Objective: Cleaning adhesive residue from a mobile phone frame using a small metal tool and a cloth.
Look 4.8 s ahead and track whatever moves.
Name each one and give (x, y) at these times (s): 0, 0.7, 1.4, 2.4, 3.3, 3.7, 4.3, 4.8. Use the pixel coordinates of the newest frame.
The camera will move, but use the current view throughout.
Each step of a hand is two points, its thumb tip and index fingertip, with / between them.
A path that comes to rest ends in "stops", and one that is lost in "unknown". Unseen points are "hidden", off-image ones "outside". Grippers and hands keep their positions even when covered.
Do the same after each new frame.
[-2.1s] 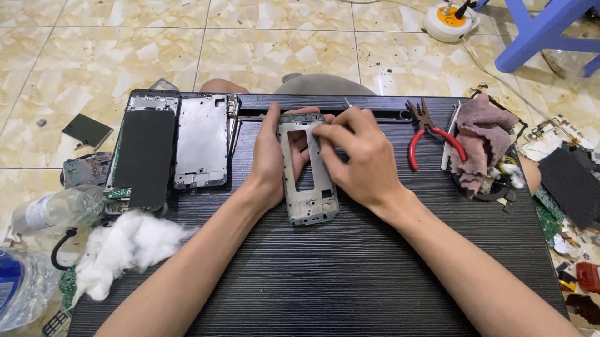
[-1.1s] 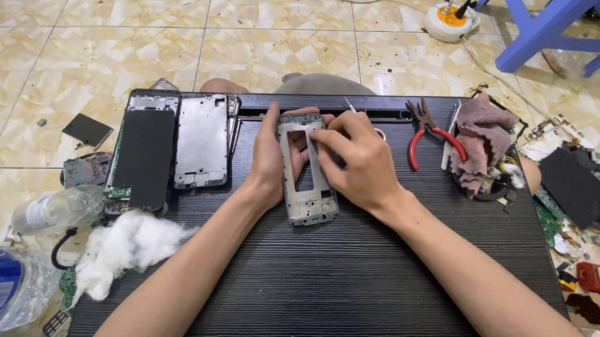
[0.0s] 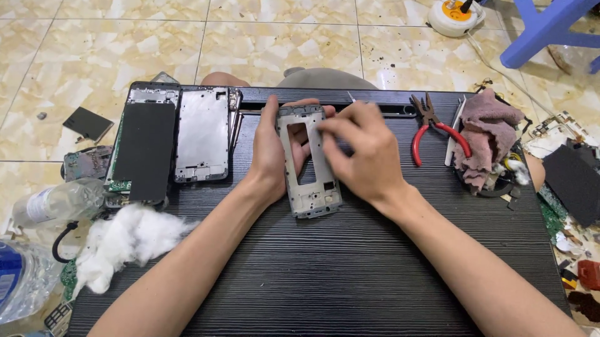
gray metal phone frame: (308, 161) (310, 162) (309, 163) (310, 163) (312, 166) (284, 142) (288, 149) (288, 151)
red-handled pliers: (433, 124) (433, 124) (433, 124) (433, 124) (433, 124) (433, 124) (433, 124) (411, 111)
small white-handled scissors: (352, 97) (352, 97) (352, 97) (352, 97) (352, 97) (352, 97) (380, 107) (405, 117)
small dark abrasive piece: hidden hidden hidden hidden (317, 123) (283, 112) (290, 119) (288, 120)
left hand: (269, 98)/(316, 101) (268, 98)/(317, 100) (269, 98)/(318, 101) (265, 99)/(315, 100) (310, 102)/(316, 101) (277, 101)/(262, 87) (284, 105)/(273, 90) (281, 107)/(273, 93)
right hand: (327, 129)/(319, 130) (329, 127)/(318, 128) (331, 127)/(322, 127) (331, 127)/(322, 127) (326, 126)/(321, 123) (351, 118)/(348, 113) (396, 114)/(390, 104) (400, 117)/(429, 112)

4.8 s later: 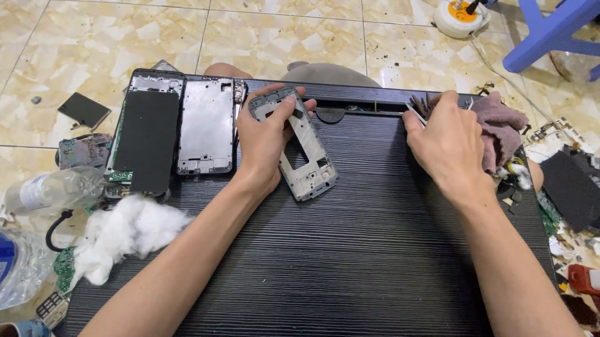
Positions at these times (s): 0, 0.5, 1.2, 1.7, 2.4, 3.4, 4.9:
gray metal phone frame: (295, 144) (308, 167) (292, 220) (290, 231) (302, 209) (302, 150) (209, 76)
red-handled pliers: (427, 109) hidden hidden (192, 127) stops
small white-handled scissors: (417, 115) (401, 105) (293, 121) (207, 133) (192, 142) (198, 142) (198, 142)
pink cloth: (499, 129) (499, 129) (499, 129) (499, 129) (499, 129) (468, 115) (348, 181)
small dark abrasive piece: (297, 113) (327, 137) (328, 219) hidden hidden (311, 120) (198, 47)
left hand: (291, 99)/(283, 85) (331, 118)/(333, 106) (339, 212)/(362, 190) (333, 219)/(350, 193) (340, 182)/(350, 175) (307, 103)/(302, 90) (177, 31)/(159, 27)
right hand: (409, 115)/(437, 112) (396, 119)/(411, 107) (271, 97)/(258, 96) (202, 97)/(202, 103) (183, 103)/(192, 100) (464, 120)/(454, 116) (267, 192)/(260, 174)

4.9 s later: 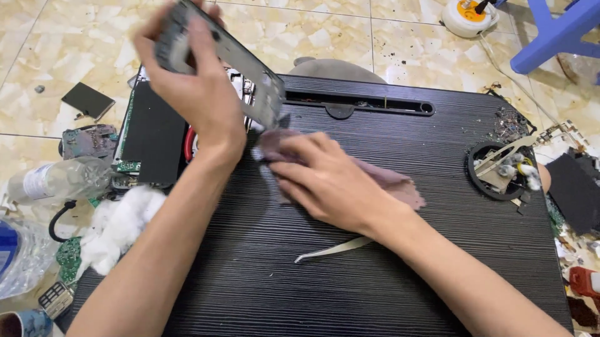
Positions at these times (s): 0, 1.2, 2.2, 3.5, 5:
gray metal phone frame: (225, 66) (253, 93) (314, 136) (310, 130) (328, 150)
pink cloth: (361, 175) (398, 163) (444, 155) (466, 151) (466, 151)
curved metal tweezers: (337, 249) (337, 249) (337, 249) (353, 184) (426, 116)
small dark abrasive piece: (216, 36) (242, 65) (317, 104) (310, 97) (335, 117)
left hand: (195, 19)/(178, 14) (224, 50)/(209, 43) (312, 85)/(298, 77) (305, 82)/(293, 71) (337, 98)/(332, 89)
right hand: (278, 185)/(270, 167) (312, 136)/(315, 125) (451, 104)/(454, 97) (360, 194)/(367, 194) (334, 120)/(339, 112)

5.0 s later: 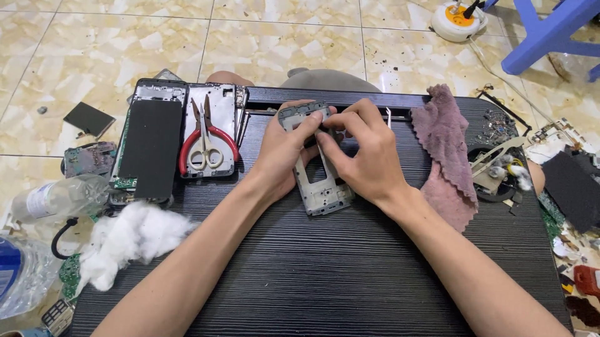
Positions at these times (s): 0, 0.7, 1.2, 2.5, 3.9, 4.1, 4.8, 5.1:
small dark abrasive piece: (321, 128) (324, 121) (303, 128) hidden hidden (322, 124) hidden hidden
left hand: (321, 110)/(318, 101) (310, 104)/(315, 103) (281, 98)/(312, 102) (275, 94)/(315, 97) (281, 95)/(322, 99) (281, 95)/(323, 99) (282, 111)/(318, 103) (284, 113)/(322, 97)
right hand: (321, 132)/(324, 124) (333, 121)/(330, 123) (316, 134)/(311, 130) (327, 131)/(319, 127) (340, 120)/(332, 115) (328, 127)/(324, 117) (323, 125)/(319, 119) (314, 129)/(309, 124)

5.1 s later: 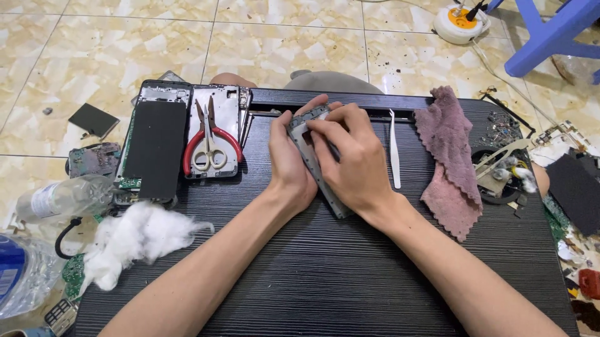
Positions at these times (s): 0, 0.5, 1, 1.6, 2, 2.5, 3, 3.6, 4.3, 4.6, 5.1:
gray metal phone frame: (322, 161) (317, 154) (316, 152) (309, 148) (304, 130) (304, 142) (309, 147) (309, 147) (305, 142) (303, 139) (309, 147)
right hand: (316, 129)/(311, 124) (317, 133)/(313, 129) (318, 134)/(312, 130) (316, 136)/(311, 134) (302, 149)/(295, 144) (313, 138)/(306, 134) (320, 133)/(311, 130) (320, 133)/(312, 130) (314, 139)/(306, 136) (311, 140)/(303, 136) (321, 131)/(313, 128)

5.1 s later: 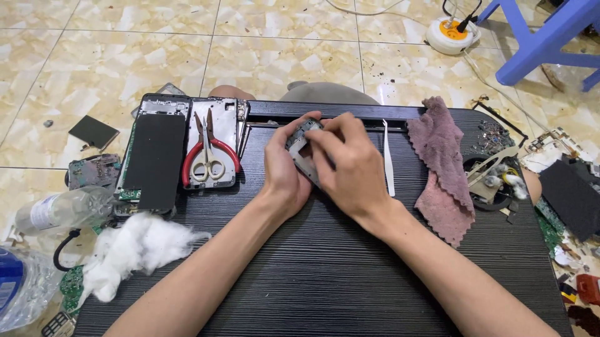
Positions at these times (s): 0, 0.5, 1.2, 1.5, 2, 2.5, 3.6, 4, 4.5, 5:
gray metal phone frame: (307, 156) (303, 154) (299, 149) (300, 146) (305, 155) (307, 157) (306, 155) (303, 153) (303, 154) (308, 158)
right hand: (318, 141)/(309, 138) (311, 144)/(304, 141) (305, 151)/(296, 147) (303, 151)/(293, 148) (313, 143)/(304, 139) (317, 140)/(307, 137) (315, 142)/(303, 140) (311, 145)/(301, 143) (313, 144)/(304, 141) (319, 139)/(309, 137)

